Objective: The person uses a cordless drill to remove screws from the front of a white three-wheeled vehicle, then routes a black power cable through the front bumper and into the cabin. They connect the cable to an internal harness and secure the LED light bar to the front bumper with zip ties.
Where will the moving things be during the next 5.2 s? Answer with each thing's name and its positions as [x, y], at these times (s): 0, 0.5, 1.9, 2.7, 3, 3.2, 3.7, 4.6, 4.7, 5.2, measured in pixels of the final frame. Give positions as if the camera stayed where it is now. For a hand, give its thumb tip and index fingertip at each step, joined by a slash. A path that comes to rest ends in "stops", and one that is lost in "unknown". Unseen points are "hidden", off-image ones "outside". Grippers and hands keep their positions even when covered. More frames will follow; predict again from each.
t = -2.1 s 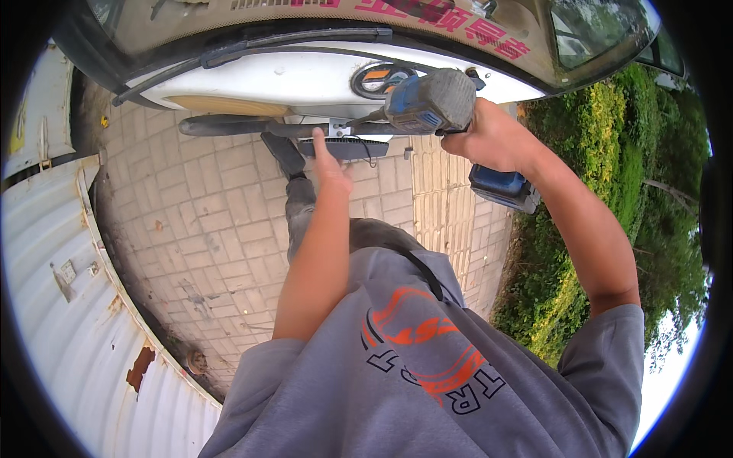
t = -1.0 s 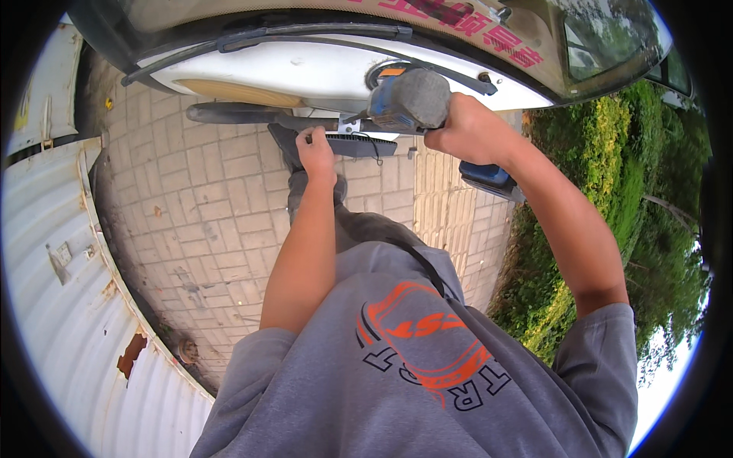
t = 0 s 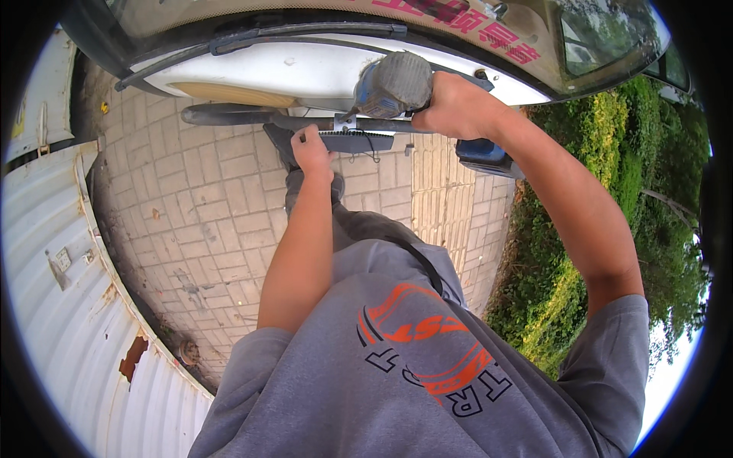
blue and gray cordless drill: [403, 92] [438, 106] [427, 114] [422, 118] [424, 119] [426, 120] [441, 132] [430, 157] stops
right hand: [420, 116]/[432, 110] [454, 139]/[471, 138] [433, 144]/[438, 135] [429, 144]/[438, 139] [433, 146]/[438, 135] [437, 146]/[443, 136] [451, 158]/[458, 154] [446, 186]/[438, 166] [444, 188]/[436, 168] [439, 183]/[437, 170]

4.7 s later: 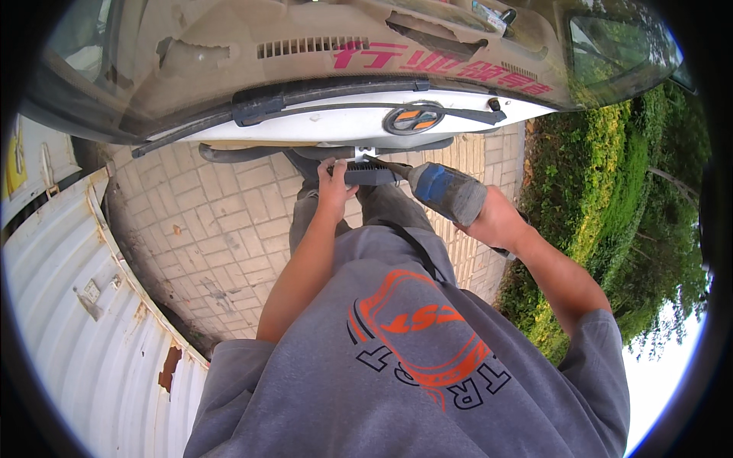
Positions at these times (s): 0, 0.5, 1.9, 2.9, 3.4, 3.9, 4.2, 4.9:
blue and gray cordless drill: [447, 194] [448, 195] [441, 193] [495, 266] [432, 324] [427, 318] [425, 306] [359, 341]
black LED light bar: [364, 175] [364, 176] [364, 177] [371, 173] [370, 164] [373, 163] [371, 171] [371, 171]
left hand: [341, 160]/[335, 159] [342, 160]/[337, 159] [342, 163]/[336, 159] [351, 185]/[353, 155] [349, 166]/[343, 150] [352, 163]/[343, 146] [333, 220]/[315, 190] [339, 366]/[348, 327]
right hand: [459, 221]/[453, 202] [456, 219]/[453, 205] [457, 210]/[453, 186] [482, 281]/[490, 268] [422, 331]/[425, 327] [417, 327]/[422, 317] [418, 319]/[422, 309] [365, 342]/[356, 332]

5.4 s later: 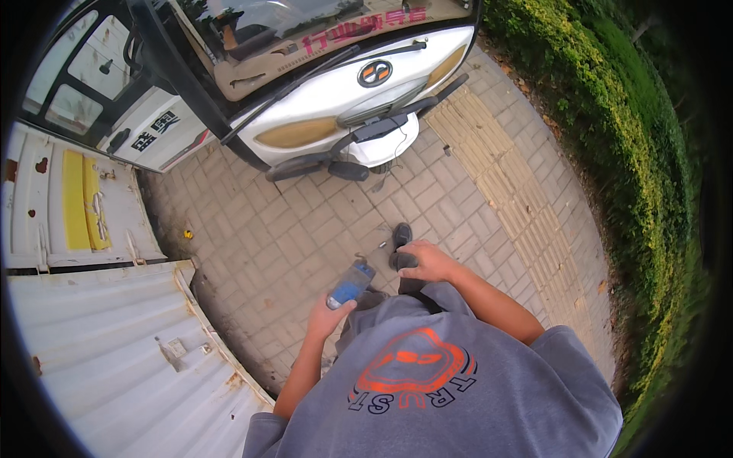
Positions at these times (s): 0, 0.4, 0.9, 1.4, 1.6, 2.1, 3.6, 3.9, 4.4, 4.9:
blue and gray cordless drill: [350, 285] [299, 313] [291, 270] [283, 274] [288, 305] [273, 363] [129, 241] [125, 212] [114, 188] [102, 159]
white vehicle door with black window frame and tan lining: [114, 101] [114, 101] [114, 101] [114, 101] [114, 101] [114, 101] [67, 119] [89, 100] [123, 72] [151, 51]
left hand: [354, 304]/[333, 291] [301, 317]/[293, 323] [299, 278]/[288, 279] [290, 281]/[284, 286] [297, 312]/[291, 316] [281, 365]/[280, 372] [128, 244]/[135, 254] [123, 215]/[128, 224] [112, 192]/[117, 200] [98, 165]/[102, 174]
right hand: [403, 275]/[399, 250] [410, 199]/[415, 195] [417, 184]/[423, 180] [412, 238]/[420, 234] [395, 239]/[401, 235] [338, 214]/[345, 211] [126, 155]/[121, 148] [135, 133]/[132, 130] [147, 93]/[147, 90] [160, 71]/[162, 70]

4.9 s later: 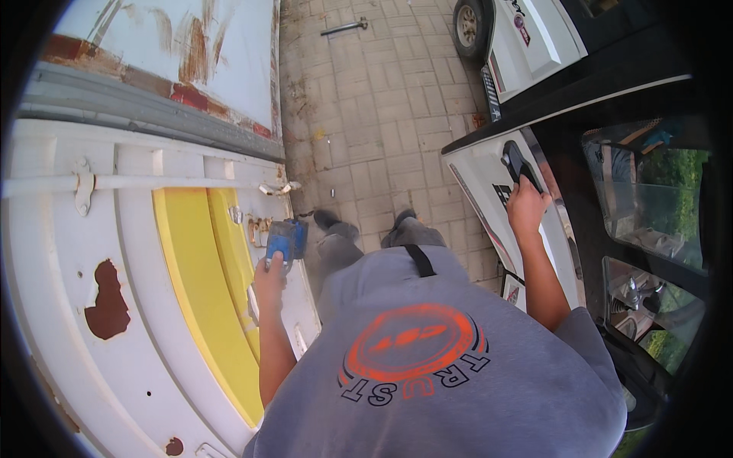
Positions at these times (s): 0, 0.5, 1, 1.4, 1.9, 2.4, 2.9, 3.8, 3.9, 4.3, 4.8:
blue and gray cordless drill: [285, 240] [292, 119] [345, 71] [366, 55] [366, 57] [366, 57] [366, 57] [366, 57] [366, 57] hidden hidden
white vehicle door with black window frame and tan lining: [578, 212] [576, 231] [547, 250] [528, 262] [528, 257] [542, 306] [459, 363] [574, 249] stops
left hand: [278, 254]/[277, 259] [285, 120]/[285, 135] [348, 76]/[334, 79] [367, 69]/[359, 58] [345, 112]/[343, 107] [369, 48]/[369, 51] [372, 43]/[369, 46] [568, 190]/[565, 189] [573, 196]/[569, 195] [591, 241]/[586, 240] [600, 261]/[593, 260]
right hand: [518, 186]/[519, 180] [521, 185]/[526, 185] [517, 227]/[540, 230] [548, 260]/[568, 273] [540, 243]/[559, 248] [477, 209]/[489, 213] [366, 311]/[375, 302] [449, 281]/[438, 271] [465, 275]/[455, 268] [559, 278]/[553, 280] [553, 322]/[548, 325]

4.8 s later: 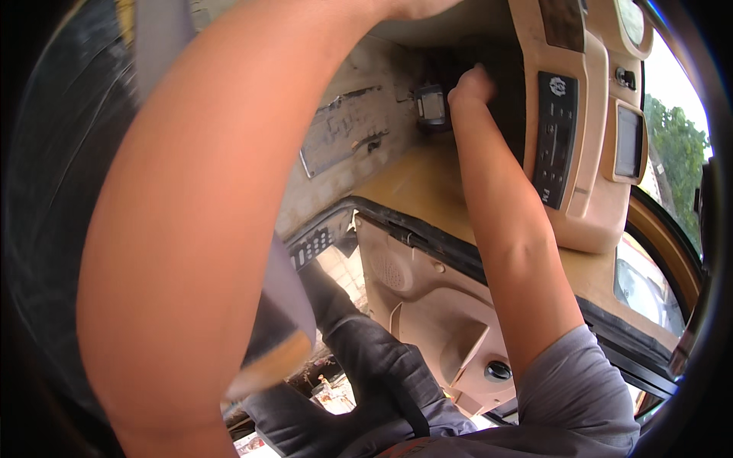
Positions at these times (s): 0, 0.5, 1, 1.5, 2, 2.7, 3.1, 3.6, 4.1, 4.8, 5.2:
left hand: outside outside/[423, 8] [460, 7]/[429, 26] [459, 14]/[431, 33] [459, 17]/[431, 34] [455, 18]/[427, 33] [455, 19]/[426, 33] [454, 18]/[426, 30] [455, 20]/[427, 30] [450, 54]/[435, 53] [497, 51]/[497, 51]
right hand: [477, 65]/[473, 68] [514, 61]/[508, 58] [503, 62]/[510, 62] [496, 63]/[497, 60] [503, 63]/[499, 66] [493, 55]/[489, 56] [493, 51]/[494, 52] [507, 49]/[509, 50] [512, 67]/[510, 63] [493, 57]/[494, 52] [498, 49]/[502, 42]

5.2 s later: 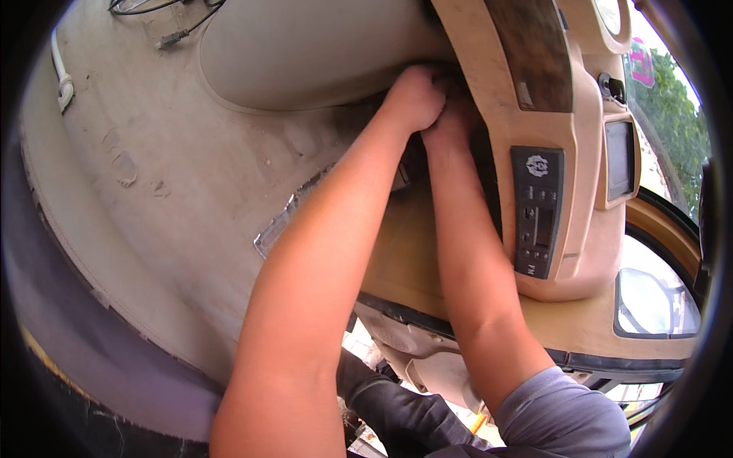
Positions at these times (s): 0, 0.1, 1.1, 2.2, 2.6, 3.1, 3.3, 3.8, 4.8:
left hand: [446, 80]/[446, 75] [450, 80]/[452, 75] [449, 86]/[450, 76] [443, 86]/[446, 75] [444, 88]/[443, 75] [440, 91]/[443, 78] [435, 91]/[440, 78] [385, 111]/[388, 112] [298, 431]/[266, 424]
right hand: [447, 76]/[450, 62] [448, 78]/[452, 66] [467, 86]/[468, 81] [467, 85]/[468, 77] [464, 88]/[461, 80] [464, 85]/[462, 82] [462, 88]/[461, 79] [434, 94]/[429, 94] [393, 421]/[383, 414]

